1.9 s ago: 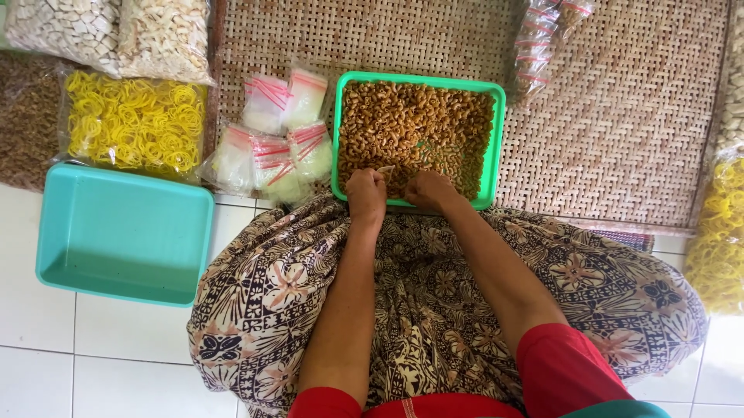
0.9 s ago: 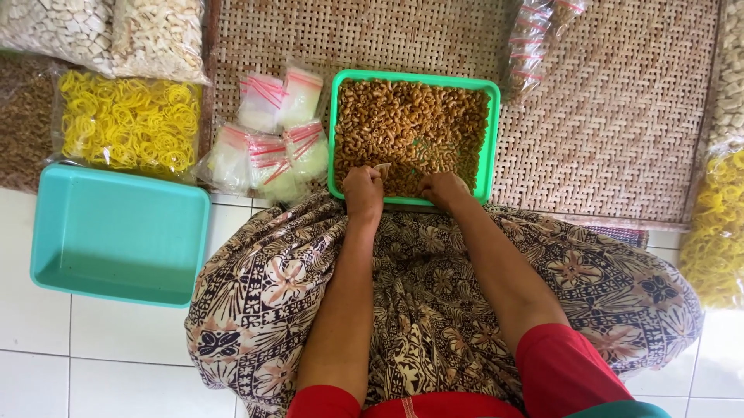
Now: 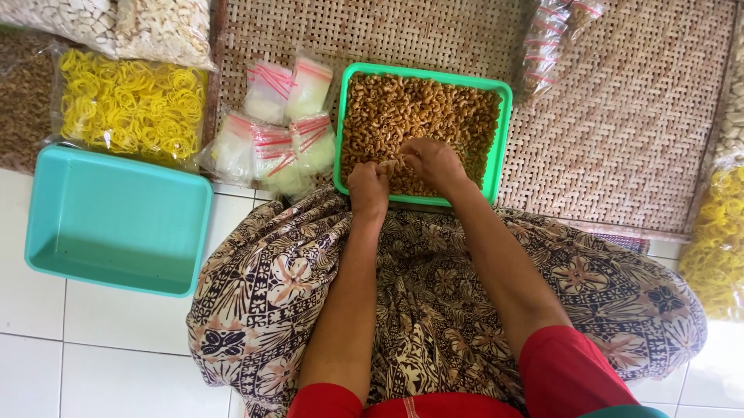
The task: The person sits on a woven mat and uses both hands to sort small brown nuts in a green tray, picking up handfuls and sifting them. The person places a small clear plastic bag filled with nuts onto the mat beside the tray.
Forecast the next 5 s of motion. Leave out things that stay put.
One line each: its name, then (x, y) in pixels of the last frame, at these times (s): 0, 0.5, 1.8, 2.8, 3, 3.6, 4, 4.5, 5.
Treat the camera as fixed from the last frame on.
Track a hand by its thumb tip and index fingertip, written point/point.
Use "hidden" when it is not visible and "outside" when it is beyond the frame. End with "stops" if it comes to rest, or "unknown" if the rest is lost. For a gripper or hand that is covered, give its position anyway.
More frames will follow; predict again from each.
right hand: (404, 162)/(403, 154) (409, 185)/(411, 179) (433, 191)/(433, 188) (411, 173)/(410, 163) (414, 177)/(413, 170) (397, 162)/(393, 156) (430, 167)/(429, 160) (429, 183)/(431, 175) (391, 167)/(387, 159)

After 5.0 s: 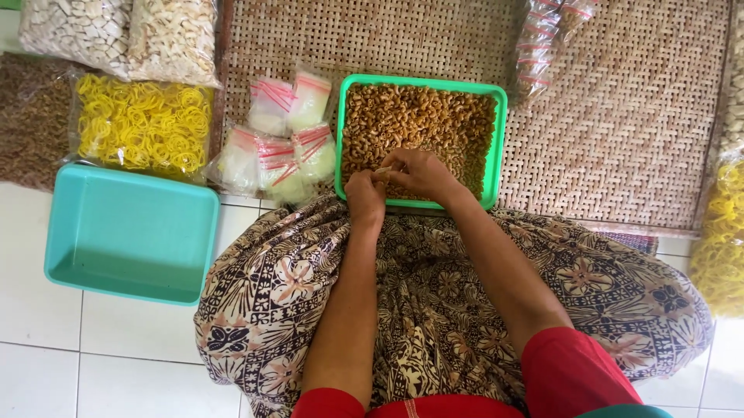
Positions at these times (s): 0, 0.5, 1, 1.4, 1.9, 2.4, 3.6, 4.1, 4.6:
right hand: (389, 174)/(385, 165) (439, 194)/(435, 188) (395, 171)/(392, 164) (428, 196)/(428, 188) (429, 199)/(430, 192) (431, 200)/(427, 192) (440, 197)/(442, 193) (433, 183)/(434, 176) (416, 173)/(417, 166)

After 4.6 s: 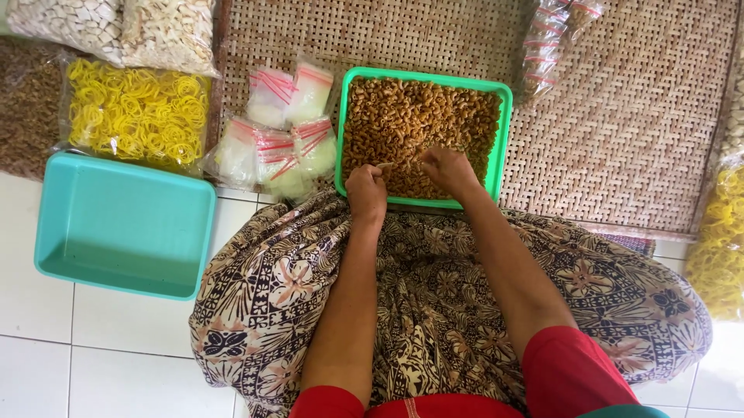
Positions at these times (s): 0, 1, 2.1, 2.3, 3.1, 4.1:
right hand: (418, 170)/(419, 162) (432, 194)/(429, 195) (408, 181)/(405, 180) (391, 176)/(387, 173) (423, 182)/(421, 180) (427, 194)/(427, 188)

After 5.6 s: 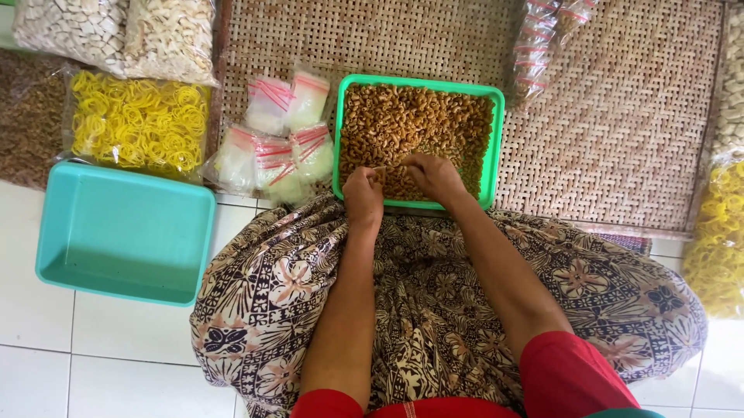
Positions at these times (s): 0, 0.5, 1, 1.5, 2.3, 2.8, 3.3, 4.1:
right hand: (409, 168)/(402, 164) (407, 195)/(405, 190) (418, 185)/(413, 183) (425, 184)/(426, 171) (431, 199)/(430, 196) (430, 204)/(430, 203) (417, 180)/(415, 180) (423, 195)/(423, 192)

